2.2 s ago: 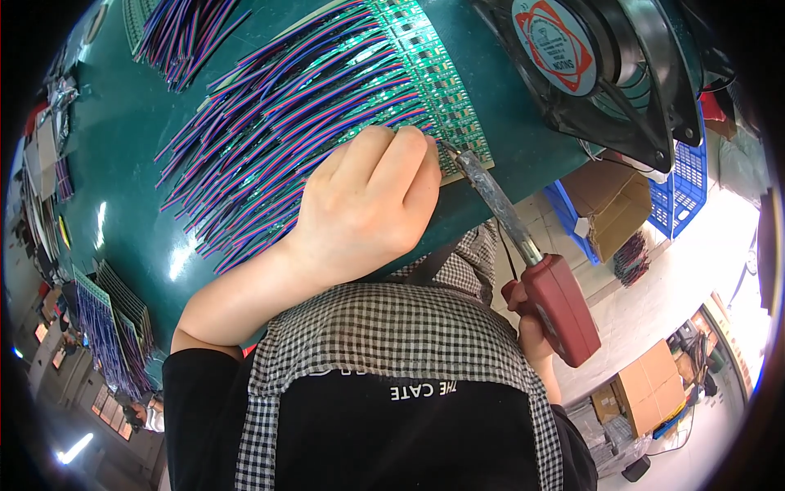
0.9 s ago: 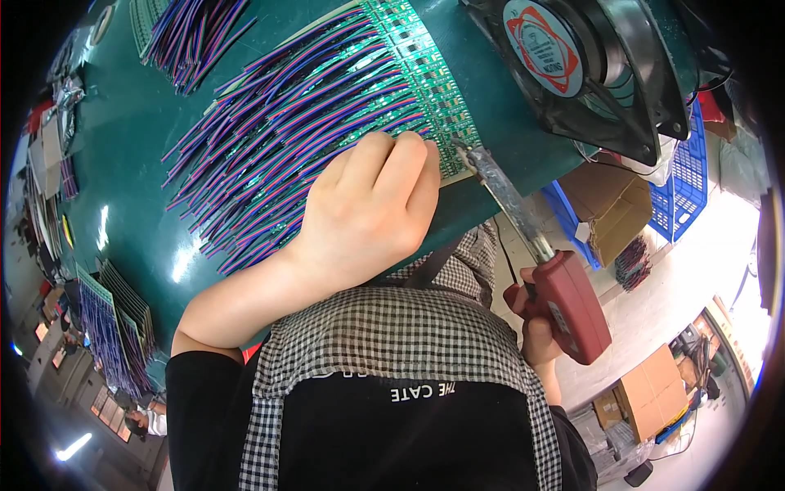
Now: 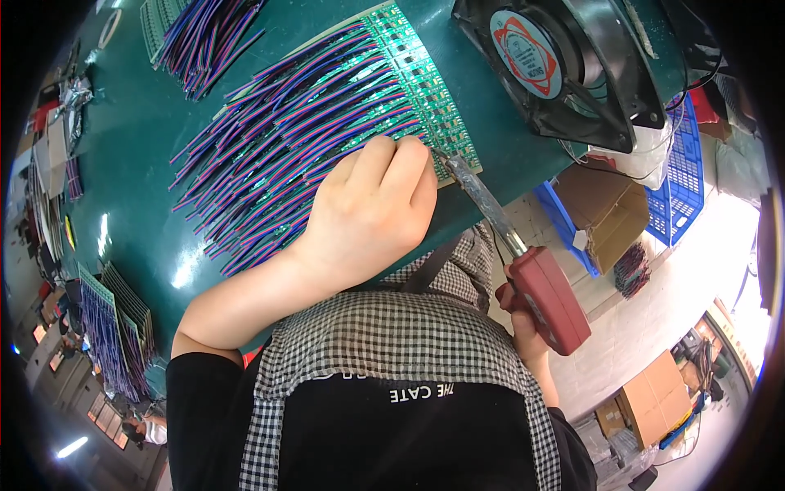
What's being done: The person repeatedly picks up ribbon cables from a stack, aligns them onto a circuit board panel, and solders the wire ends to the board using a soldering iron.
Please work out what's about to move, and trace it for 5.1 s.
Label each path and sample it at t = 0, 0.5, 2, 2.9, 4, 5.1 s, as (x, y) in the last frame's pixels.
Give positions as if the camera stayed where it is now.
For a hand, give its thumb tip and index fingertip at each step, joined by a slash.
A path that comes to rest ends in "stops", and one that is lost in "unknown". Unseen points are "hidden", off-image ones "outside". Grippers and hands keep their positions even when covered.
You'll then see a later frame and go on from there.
red-handled soldering gun: (530, 270) (608, 340) (562, 302) (537, 278) (538, 286) (553, 286)
multicolored ribbon cable: (428, 149) hidden hidden (390, 137) stops
left hand: (408, 175)/(408, 169) (410, 182)/(420, 157) (399, 180)/(418, 155) (401, 191)/(421, 158) (407, 173)/(412, 160) (406, 174)/(411, 163)
right hand: (491, 314)/(526, 266) (556, 361)/(576, 314) (539, 321)/(535, 294) (496, 327)/(530, 271) (495, 327)/(526, 282) (521, 331)/(528, 277)

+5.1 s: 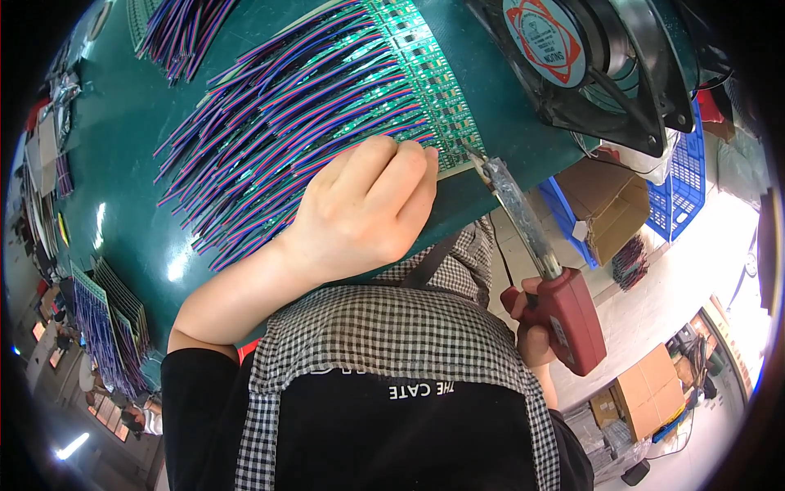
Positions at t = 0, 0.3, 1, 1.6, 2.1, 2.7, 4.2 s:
red-handled soldering gun: (559, 288) (566, 284) (565, 274) (562, 295) (547, 287) (547, 293) (542, 292)
multicolored ribbon cable: (429, 144) (423, 142) (408, 138) stops
multicolored ribbon cable: hidden hidden outside (438, 153) (442, 155) stops
left hand: (410, 169)/(415, 159) (417, 202)/(438, 166) (220, 13)/(222, 4) (413, 182)/(421, 158) (414, 189)/(433, 165) (421, 181)/(431, 164) (425, 182)/(428, 173)
right hand: (525, 335)/(533, 277) (535, 316)/(535, 282) (538, 324)/(549, 268) (533, 346)/(536, 279) (499, 336)/(541, 275) (499, 336)/(537, 285) (498, 333)/(537, 283)

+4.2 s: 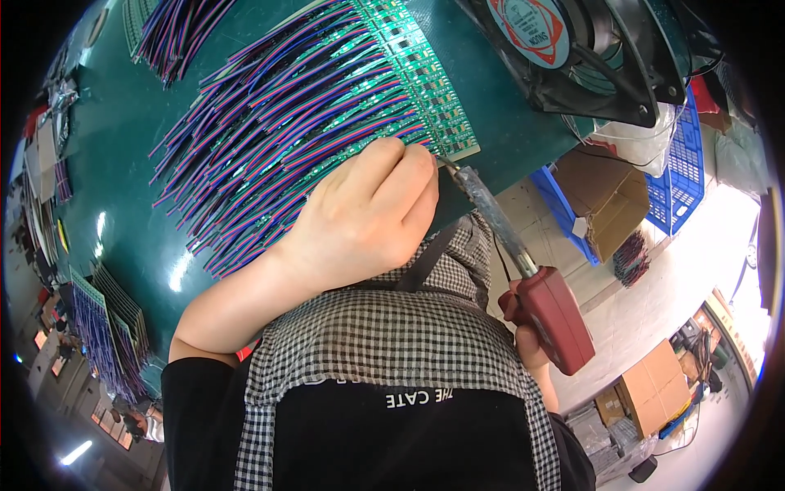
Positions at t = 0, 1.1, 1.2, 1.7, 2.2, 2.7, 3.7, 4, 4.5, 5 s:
red-handled soldering gun: (540, 287) (542, 286) (540, 286) (571, 303) (656, 117) (699, 188) hidden hidden hidden hidden
multicolored ribbon cable: (430, 150) (427, 151) (426, 152) (431, 145) (398, 167) (364, 190) hidden hidden hidden hidden
left hand: (412, 175)/(414, 165) (407, 184)/(414, 162) (407, 184)/(414, 163) (404, 194)/(427, 152) (383, 188)/(408, 161) (146, 89)/(143, 72) (59, 272)/(50, 279) (86, 281)/(70, 277) (68, 281)/(59, 286) (179, 167)/(127, 118)
right hand: (495, 331)/(534, 279) (492, 330)/(532, 279) (490, 329)/(531, 278) (532, 341)/(538, 289) (623, 172)/(671, 165) (694, 215)/(682, 179) (627, 56)/(627, 41) (561, 3)/outside outside outside

